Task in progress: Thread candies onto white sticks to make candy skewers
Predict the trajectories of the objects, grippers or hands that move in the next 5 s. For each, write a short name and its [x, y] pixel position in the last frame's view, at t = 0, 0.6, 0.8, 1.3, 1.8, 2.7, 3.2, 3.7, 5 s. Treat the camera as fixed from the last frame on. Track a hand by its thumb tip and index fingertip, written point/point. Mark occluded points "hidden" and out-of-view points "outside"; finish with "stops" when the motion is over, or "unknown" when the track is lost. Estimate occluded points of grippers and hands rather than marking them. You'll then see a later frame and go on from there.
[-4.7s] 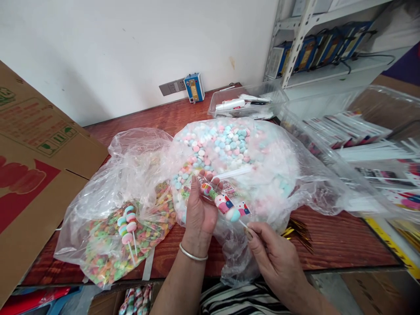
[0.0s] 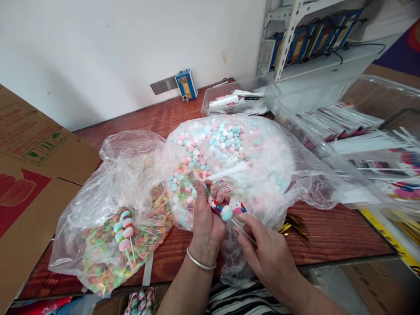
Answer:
marshmallow candy skewer on white stick: [221, 208] [221, 199] [216, 195] [216, 194] [211, 194] [220, 179] [222, 180] [221, 182] [220, 184]
clear printed candy wrapper: [211, 197] [206, 180] [204, 184] [205, 181] [205, 184] [217, 174] [217, 173] [218, 176] [216, 178]
left hand: [198, 180]/[210, 183] [215, 175]/[224, 179] [196, 165]/[200, 162] [203, 167]/[212, 170] [202, 164]/[204, 170] [221, 194]/[221, 183] [220, 191]/[224, 183] [217, 191]/[222, 187] [212, 193]/[218, 194]
right hand: [239, 230]/[235, 220] [233, 209]/[229, 216] [234, 213]/[232, 221] [230, 211]/[226, 212] [229, 215]/[225, 216] [235, 209]/[233, 203] [235, 209]/[233, 204] stops

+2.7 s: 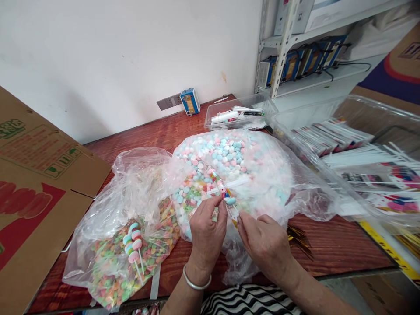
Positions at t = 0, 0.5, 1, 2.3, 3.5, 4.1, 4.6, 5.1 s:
marshmallow candy skewer on white stick: [224, 193] [226, 194] [225, 196] [225, 197] [226, 208] [221, 200] [225, 201] [219, 203]
clear printed candy wrapper: [221, 188] [222, 188] [222, 191] [220, 192] [218, 198] [217, 194] [218, 192] [215, 198]
left hand: [225, 207]/[226, 197] [225, 205]/[228, 197] [222, 204]/[226, 200] [218, 206]/[223, 207] [222, 181]/[224, 183] [209, 176]/[211, 174] [232, 187]/[234, 195] [203, 171]/[204, 168]
right hand: [239, 221]/[237, 216] [239, 222]/[237, 217] [239, 224]/[237, 218] [241, 224]/[238, 220] [238, 221]/[237, 231] [242, 224]/[239, 227] [243, 222]/[238, 221] [241, 226]/[238, 230]

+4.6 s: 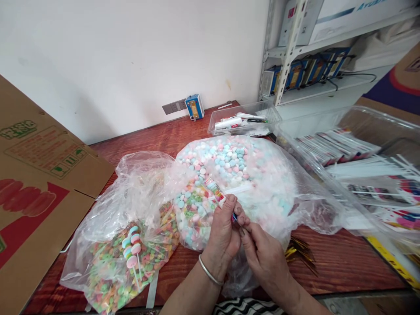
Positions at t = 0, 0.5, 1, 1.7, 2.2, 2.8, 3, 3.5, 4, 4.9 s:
marshmallow candy skewer on white stick: [226, 208] [220, 210] [226, 216] [235, 210] [236, 209] [238, 212] [233, 219] [231, 219] [229, 217] [228, 215]
clear printed candy wrapper: [219, 199] [216, 205] [224, 212] [234, 206] [238, 204] [237, 208] [231, 215] [226, 213] [223, 210] [225, 213]
left hand: [234, 195]/[235, 203] [205, 177]/[206, 174] [220, 185]/[221, 188] [228, 197]/[233, 197] [240, 218]/[233, 209] [223, 205]/[232, 207] [224, 201]/[232, 204] [223, 193]/[221, 198] [217, 191]/[219, 193] [226, 218]/[231, 216]
right hand: [244, 231]/[239, 230] [242, 235]/[239, 240] [242, 226]/[240, 223] [243, 216]/[243, 219] [238, 218]/[239, 223] [246, 216]/[248, 223] [243, 223]/[245, 231] [246, 240]/[234, 232] [244, 242]/[229, 221] [240, 242]/[230, 214]

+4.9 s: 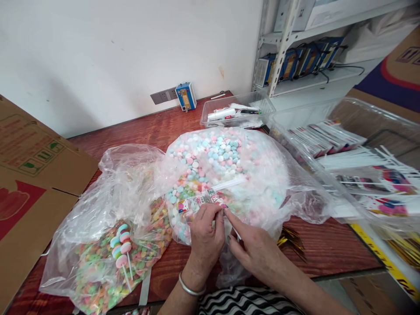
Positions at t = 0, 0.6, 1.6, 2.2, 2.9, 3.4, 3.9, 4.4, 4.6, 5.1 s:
marshmallow candy skewer on white stick: [222, 209] [223, 212] [237, 207] [238, 205] [235, 205] [245, 204] [244, 209] [238, 204] [237, 203] [242, 206]
clear printed candy wrapper: [219, 207] [223, 209] [237, 203] [237, 203] [232, 201] [245, 200] [242, 206] [235, 201] [233, 200] [240, 204]
left hand: [220, 213]/[225, 211] [218, 212]/[220, 212] [233, 214]/[238, 211] [234, 211]/[237, 210] [238, 214]/[241, 214] [240, 211]/[239, 212] [240, 213]/[246, 209] stops
right hand: [234, 236]/[224, 208] [230, 228]/[219, 211] [248, 222]/[237, 214] [251, 225]/[237, 210] [248, 222]/[239, 214] [250, 224]/[241, 216] [261, 228]/[245, 222] [255, 224]/[246, 210] [257, 228]/[242, 212] [251, 226]/[243, 210]

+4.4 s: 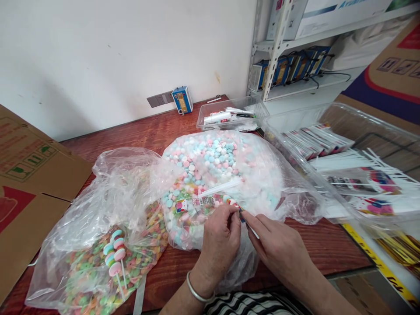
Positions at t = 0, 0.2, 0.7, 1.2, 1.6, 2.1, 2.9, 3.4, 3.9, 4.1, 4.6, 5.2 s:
marshmallow candy skewer on white stick: [234, 207] [232, 205] [238, 209] [236, 210] [228, 208] [227, 207] [233, 207] [231, 211] [227, 208] [222, 205] [221, 207] [229, 202]
clear printed candy wrapper: [231, 204] [229, 203] [236, 206] [232, 206] [221, 202] [220, 201] [228, 199] [226, 204] [221, 201] [215, 200] [213, 200] [228, 193]
left hand: [236, 214]/[241, 212] [235, 214]/[240, 212] [235, 214]/[240, 214] [242, 219]/[242, 224] [241, 216]/[243, 210] [242, 220]/[249, 233] [239, 220]/[242, 229] [240, 220]/[243, 224] [238, 221]/[243, 225] [234, 218]/[237, 219] [233, 217]/[236, 212] [233, 215]/[240, 207]
right hand: [250, 226]/[241, 212] [252, 230]/[238, 215] [246, 228]/[238, 212] [263, 225]/[256, 228] [247, 227]/[242, 229] [241, 225]/[236, 230] [242, 228]/[237, 235] [241, 228]/[236, 236] [240, 235]/[236, 243] [239, 228]/[238, 237] [241, 221]/[233, 221] [233, 222]/[231, 226]

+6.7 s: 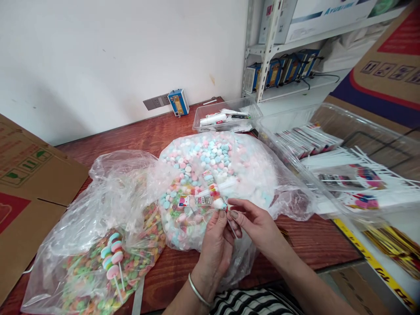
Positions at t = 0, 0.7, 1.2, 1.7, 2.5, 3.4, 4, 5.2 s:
marshmallow candy skewer on white stick: [218, 199] [215, 199] [216, 203] [222, 204] [224, 222] [253, 220] [244, 212] [236, 204]
clear printed candy wrapper: [215, 192] [209, 195] [210, 198] [217, 196] [220, 213] [261, 219] [250, 207] [237, 195]
gold twist tie: hidden hidden hidden hidden [281, 236] [236, 217] [234, 221] [237, 224]
left hand: [226, 211]/[228, 217] [226, 210]/[231, 201] [232, 210]/[232, 206] [231, 218]/[230, 216] [240, 242]/[234, 237] [233, 228]/[241, 228] [231, 225]/[236, 220] [238, 224]/[235, 221]
right hand: [233, 213]/[227, 204] [237, 217]/[229, 212] [230, 211]/[227, 219] [233, 224]/[233, 237] [295, 240]/[293, 243] [248, 229]/[246, 238] [241, 235]/[241, 245] [244, 222]/[239, 219]

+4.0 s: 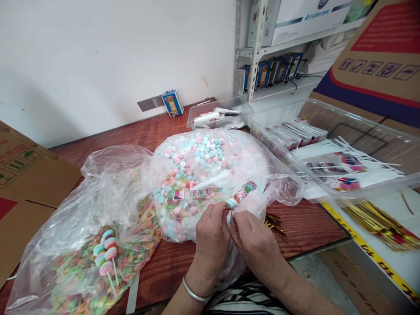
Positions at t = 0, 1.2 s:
marshmallow candy skewer on white stick: [237, 198] [229, 190]
clear printed candy wrapper: [242, 193] [229, 182]
right hand: [234, 220]/[234, 230] [236, 206]/[232, 205]

